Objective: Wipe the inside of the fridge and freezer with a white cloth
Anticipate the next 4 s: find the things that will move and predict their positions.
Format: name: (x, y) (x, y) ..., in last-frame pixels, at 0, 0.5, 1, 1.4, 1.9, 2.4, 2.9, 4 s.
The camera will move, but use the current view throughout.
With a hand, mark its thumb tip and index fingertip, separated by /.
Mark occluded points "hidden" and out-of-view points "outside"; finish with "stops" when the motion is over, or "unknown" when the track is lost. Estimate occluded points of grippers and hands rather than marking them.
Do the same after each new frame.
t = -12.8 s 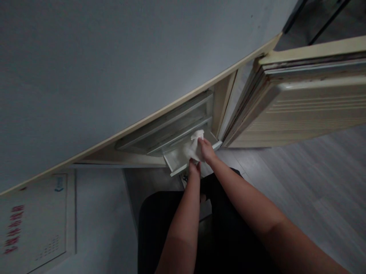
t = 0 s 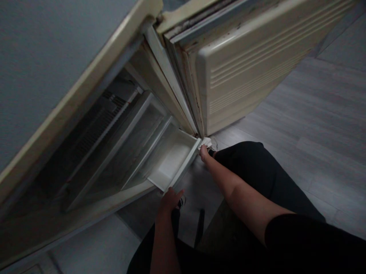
white cloth: (206, 143) (193, 158) (178, 177) (186, 178) (199, 145) (183, 165) (201, 155) (245, 141)
left hand: (183, 190)/(175, 191) (180, 191)/(175, 191) (177, 185)/(173, 179) (185, 180)/(177, 175) unknown

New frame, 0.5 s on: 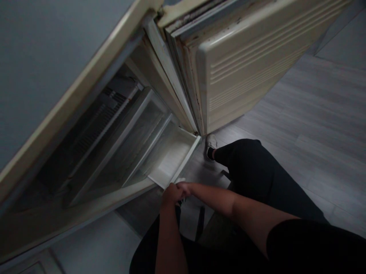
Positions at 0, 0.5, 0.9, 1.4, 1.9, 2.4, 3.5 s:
white cloth: (193, 156) (178, 175) (186, 176) (198, 143) (183, 162) (201, 153) (244, 138)
left hand: (181, 188)/(175, 188) (177, 183)/(174, 177) (185, 177)/(177, 173) unknown

